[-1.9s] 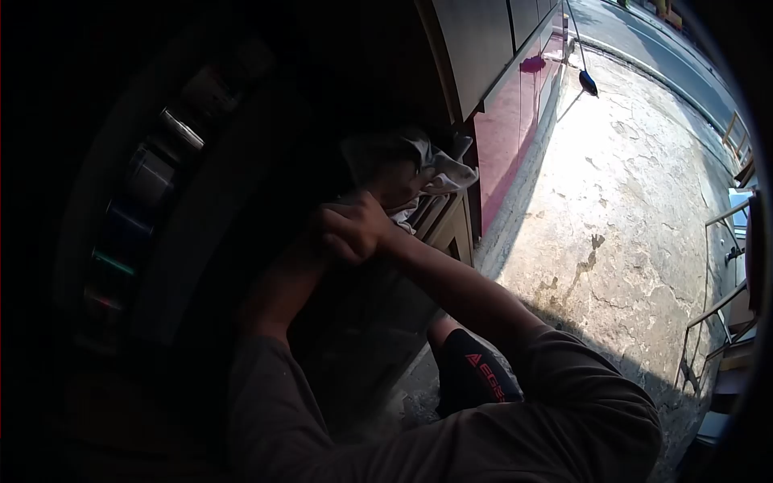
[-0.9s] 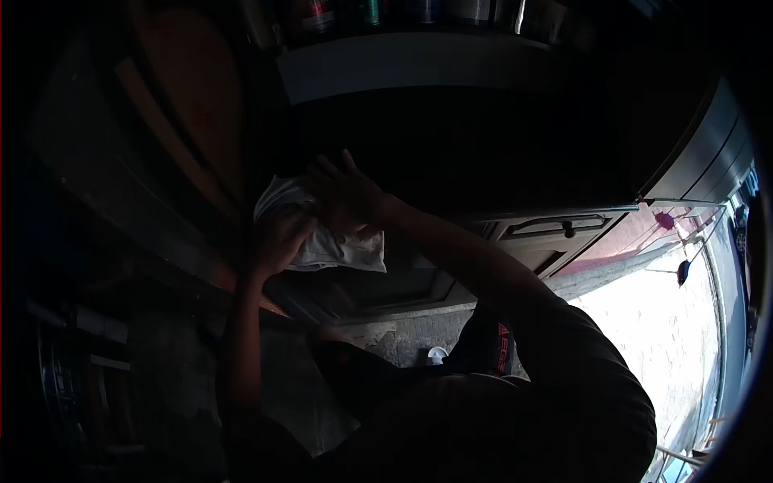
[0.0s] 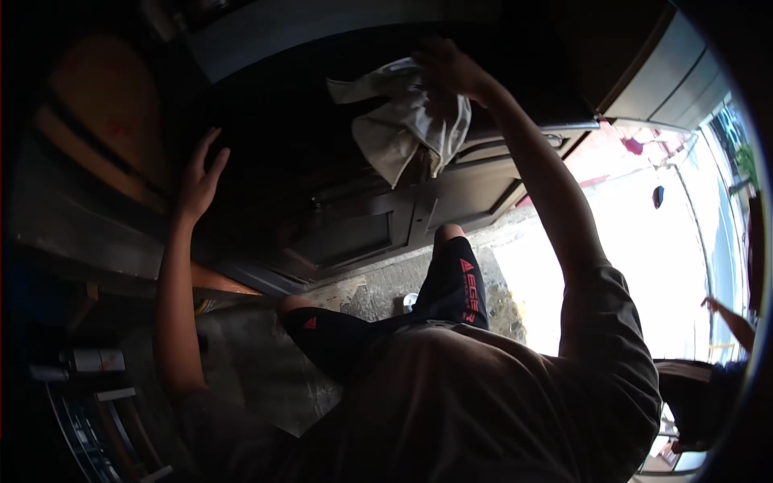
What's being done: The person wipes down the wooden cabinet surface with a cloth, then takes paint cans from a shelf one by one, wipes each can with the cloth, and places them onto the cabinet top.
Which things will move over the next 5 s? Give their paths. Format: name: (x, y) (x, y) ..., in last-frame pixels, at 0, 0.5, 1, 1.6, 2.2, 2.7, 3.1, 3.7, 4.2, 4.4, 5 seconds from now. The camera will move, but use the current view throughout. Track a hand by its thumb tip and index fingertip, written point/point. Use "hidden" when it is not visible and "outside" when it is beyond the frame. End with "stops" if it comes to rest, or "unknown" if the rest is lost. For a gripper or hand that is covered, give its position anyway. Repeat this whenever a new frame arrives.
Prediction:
white cloth: (408, 121) (453, 54) (410, 120) (380, 151) (290, 92) (218, 134) (224, 101) (223, 94) (221, 93) (222, 100) (236, 132)
right hand: (414, 61)/(419, 52) (435, 49)/(446, 45) (436, 113)/(427, 90) (381, 133)/(362, 114) (289, 104)/(284, 88) (211, 138)/(210, 121) (208, 101)/(214, 89) (210, 92)/(215, 85) (210, 89)/(215, 83) (210, 100)/(215, 92) (224, 121)/(232, 120)

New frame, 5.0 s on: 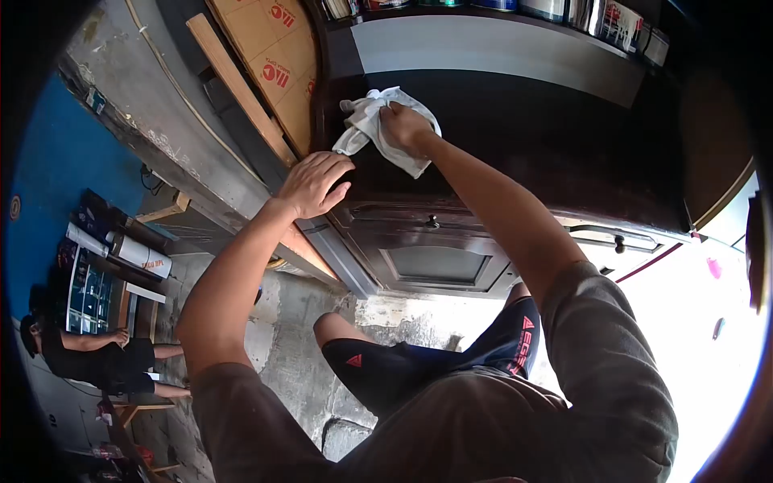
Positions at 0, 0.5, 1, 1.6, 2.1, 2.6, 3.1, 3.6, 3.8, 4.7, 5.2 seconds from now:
white cloth: (384, 128) (340, 64) (344, 63) (361, 77) (397, 137) (630, 144) (447, 80) (415, 127) (557, 128) (417, 101) (604, 147)
left hand: (347, 186)/(352, 168) (343, 179)/(348, 161) (342, 178)/(350, 161) (337, 177)/(347, 164) (339, 178)/(348, 165) (345, 170)/(352, 161) (337, 166)/(342, 161) (351, 170)/(357, 162) (354, 172)/(358, 164) (337, 163)/(342, 154) (351, 164)/(355, 157)
right hand: (377, 114)/(382, 116) (332, 41)/(335, 39) (334, 43)/(338, 38) (338, 55)/(342, 54) (410, 163)/(407, 153) (633, 147)/(632, 153) (404, 83)/(426, 77) (391, 149)/(384, 134) (545, 129)/(544, 125) (380, 111)/(390, 110) (577, 148)/(573, 140)

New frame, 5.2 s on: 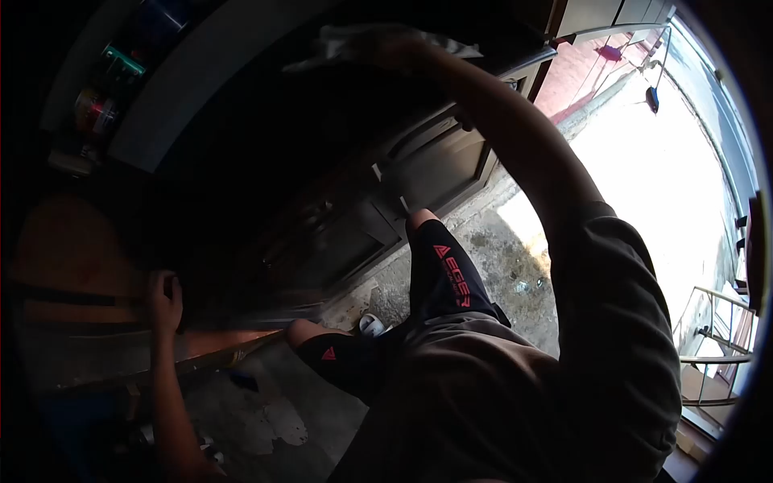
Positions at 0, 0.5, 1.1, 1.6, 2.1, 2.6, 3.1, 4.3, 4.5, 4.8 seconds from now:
white cloth: (368, 43) outside (197, 180) (441, 1) (292, 37) (194, 242) (430, 12) (342, 114) (334, 113) (375, 70)
left hand: (178, 279)/(176, 270) (181, 260)/(170, 234) (173, 256)/(162, 233) unknown
right hand: (335, 73)/(332, 67) (394, 2)/outside (193, 227)/(199, 216) (415, 9)/(413, 6) (257, 61)/(271, 45) (190, 279)/(187, 263) (423, 0)/(399, 2) (309, 148)/(275, 128) (317, 119)/(300, 103) (405, 28)/(408, 27)

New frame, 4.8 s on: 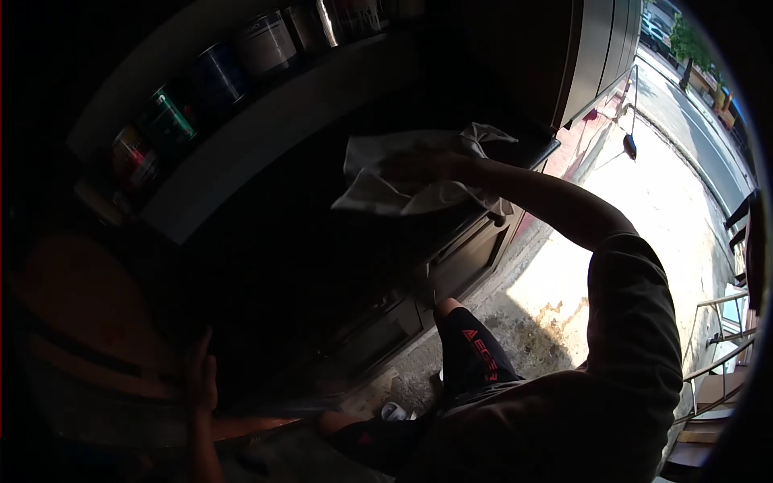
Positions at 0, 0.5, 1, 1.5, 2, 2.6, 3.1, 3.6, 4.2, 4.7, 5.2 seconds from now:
white cloth: (411, 171) (452, 114) (370, 138) (265, 203) (212, 241) (291, 191) (457, 122) (232, 308) (489, 146) (384, 192) (241, 316)
left hand: (211, 354)/(209, 329) (211, 351)/(211, 331) (210, 352)/(206, 329) (207, 356)/(198, 329) (199, 357)/(191, 330) (217, 354)/(209, 334) (200, 357)/(194, 335) (187, 362)/(179, 338) (212, 363)/(201, 339) (192, 378)/(183, 346) (205, 384)/(183, 355)
right hand: (438, 132)/(438, 129) (432, 106)/(435, 100) (351, 122)/(354, 109) (248, 210)/(242, 197) (185, 270)/(185, 249) (272, 194)/(277, 175) (441, 124)/(429, 114) (209, 350)/(206, 331) (475, 136)/(470, 120) (353, 206)/(338, 195) (216, 371)/(208, 348)

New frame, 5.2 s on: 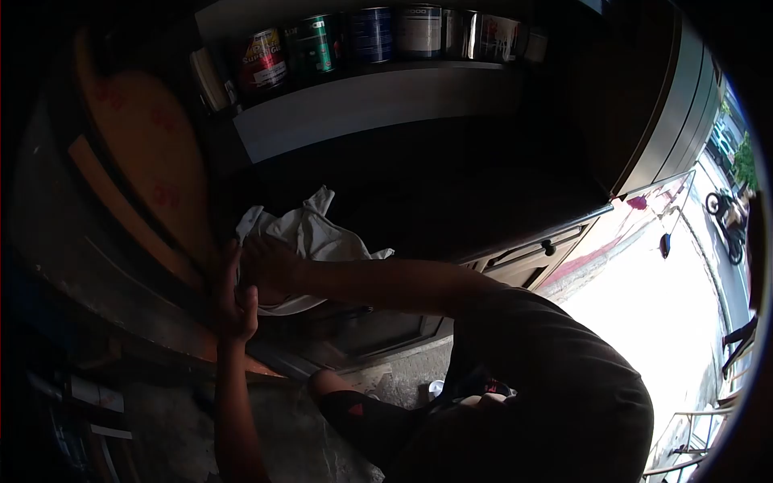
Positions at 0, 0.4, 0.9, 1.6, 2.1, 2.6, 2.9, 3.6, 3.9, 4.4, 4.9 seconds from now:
white cloth: (302, 244) (321, 177) (519, 155) (556, 167) (555, 167) (538, 199) (438, 215) (404, 223) (412, 225) (420, 222) (421, 209)
green paint can: (312, 46) (312, 46) (312, 46) (315, 38) (328, 62) (375, 200) (368, 200) (360, 177) (368, 195) (370, 198) (381, 199)
left hand: (254, 285)/(242, 248) (255, 278)/(250, 250) (276, 234)/(270, 203) (339, 43)/(288, 57) (349, 76)/(309, 78) (376, 231)/(351, 194) (394, 234)/(365, 184) (395, 212)/(354, 170) (384, 224)/(355, 172) (388, 235)/(358, 196) (385, 231)/(360, 191)
right hand: (251, 285)/(252, 262) (280, 183)/(285, 177) (497, 135)/(502, 129) (542, 145)/(542, 138) (541, 145)/(542, 137) (512, 184)/(505, 187) (435, 155)/(406, 156) (372, 143)/(354, 153) (378, 140)/(359, 151) (378, 138)/(364, 152) (364, 154)/(348, 151)

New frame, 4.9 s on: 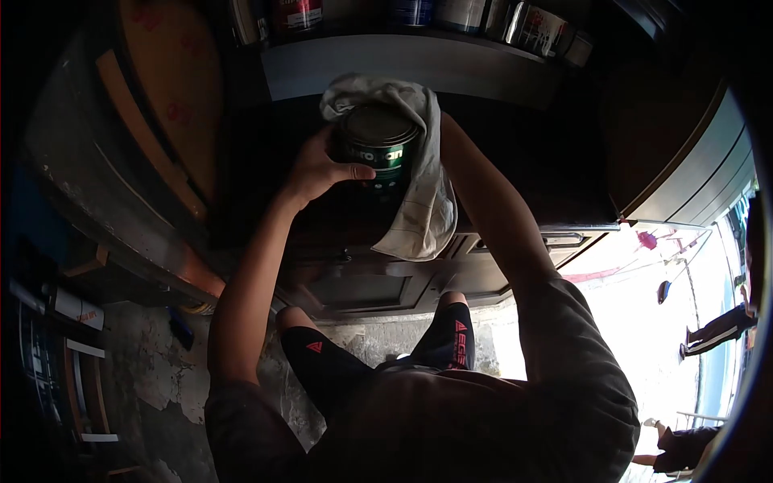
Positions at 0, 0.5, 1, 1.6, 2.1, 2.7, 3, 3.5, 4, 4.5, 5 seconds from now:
white cloth: (419, 169) (441, 206) (500, 209) (502, 200) (506, 209) (505, 205) (526, 164) (403, 169) (421, 169) (415, 193) (430, 211)
green paint can: (377, 147) (372, 151) (300, 94) (290, 86) stops
red and yellow paint can: (297, 13) (297, 13) (297, 13) (297, 13) (298, 4) (356, 144) (355, 159) (347, 160) (350, 161) (350, 169) (372, 173)
left hand: (375, 180)/(362, 138) (395, 181)/(349, 127) (306, 106)/(258, 88) (325, 45)/(298, 31) (321, 12)/(284, 20) (364, 179)/(341, 139) (364, 203)/(350, 155) (356, 206)/(353, 152) (322, 192)/(307, 160) (366, 197)/(335, 148) (357, 201)/(350, 147)
right hand: (373, 103)/(360, 100) (408, 184)/(399, 171) (485, 203)/(479, 169) (484, 202)/(481, 170) (497, 195)/(491, 174) (497, 191)/(496, 168) (543, 133)/(547, 117) (376, 124)/(361, 131) (377, 128)/(358, 131) (375, 150)/(360, 143) (393, 142)/(388, 135)

